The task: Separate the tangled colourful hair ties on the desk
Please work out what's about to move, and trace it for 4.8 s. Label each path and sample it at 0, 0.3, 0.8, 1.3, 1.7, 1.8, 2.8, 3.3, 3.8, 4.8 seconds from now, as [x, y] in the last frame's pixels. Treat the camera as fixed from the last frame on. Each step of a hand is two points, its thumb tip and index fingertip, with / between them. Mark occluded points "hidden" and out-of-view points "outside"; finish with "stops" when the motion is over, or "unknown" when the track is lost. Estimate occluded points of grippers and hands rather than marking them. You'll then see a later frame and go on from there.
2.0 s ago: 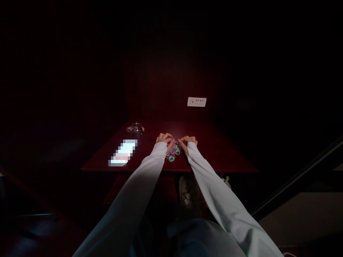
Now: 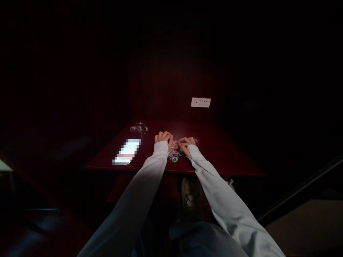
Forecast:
right hand: [177, 142]/[174, 150] [174, 146]/[172, 150] [173, 151]/[171, 149] [172, 151]/[170, 149] [172, 151]/[171, 150] [172, 151]/[171, 150] [176, 147]/[175, 145] [178, 145]/[177, 144] [178, 144]/[178, 143] [178, 152]/[176, 150]

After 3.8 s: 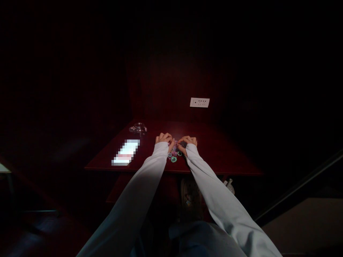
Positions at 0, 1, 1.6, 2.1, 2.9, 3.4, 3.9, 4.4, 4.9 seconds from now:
left hand: [172, 139]/[173, 144] [171, 140]/[174, 144] [172, 141]/[173, 144] [172, 140]/[173, 144] [177, 144]/[177, 146] [178, 144]/[179, 147] [178, 144]/[179, 146] [176, 142]/[177, 144] [177, 141]/[177, 144]
right hand: [177, 144]/[177, 144] [177, 152]/[175, 150] [176, 150]/[176, 150] [174, 150]/[176, 151] [176, 144]/[177, 147] [178, 144]/[178, 148] [178, 143]/[177, 148] [175, 146]/[176, 149] [174, 147]/[175, 149]

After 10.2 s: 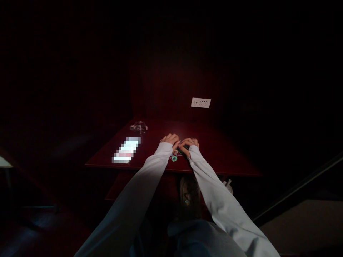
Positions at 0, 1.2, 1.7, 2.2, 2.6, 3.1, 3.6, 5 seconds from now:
thin pink hair tie: [180, 144] [204, 144] hidden hidden hidden hidden hidden hidden
left hand: [177, 141]/[178, 142] [172, 137]/[173, 139] [170, 136]/[172, 139] [171, 136]/[172, 139] [179, 149]/[177, 144] [176, 148]/[176, 144] [177, 147]/[176, 144] [179, 144]/[179, 145]
right hand: [178, 144]/[178, 148] [206, 137]/[202, 142] [201, 135]/[199, 142] [197, 132]/[190, 146] [189, 134]/[185, 148] [182, 143]/[182, 145] [181, 147]/[182, 146] [181, 141]/[181, 145]

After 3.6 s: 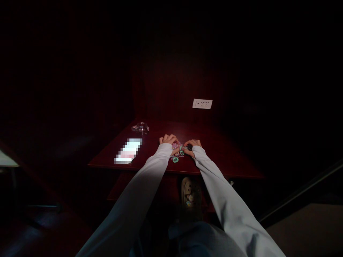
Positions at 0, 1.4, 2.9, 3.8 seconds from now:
left hand: [178, 148]/[178, 145] [180, 146]/[180, 146] [178, 142]/[179, 145] [177, 141]/[178, 144]

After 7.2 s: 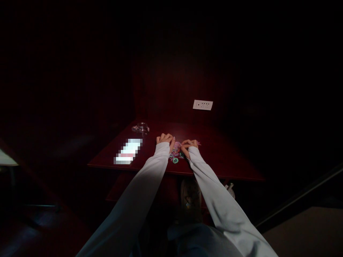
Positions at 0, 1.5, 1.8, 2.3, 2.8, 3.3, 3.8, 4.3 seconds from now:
right hand: [180, 145]/[178, 152] [178, 145]/[179, 149] [179, 143]/[180, 148] [181, 145]/[179, 145] [178, 154]/[177, 153] [177, 154]/[177, 152] [177, 152]/[178, 153] [177, 155]/[177, 153]

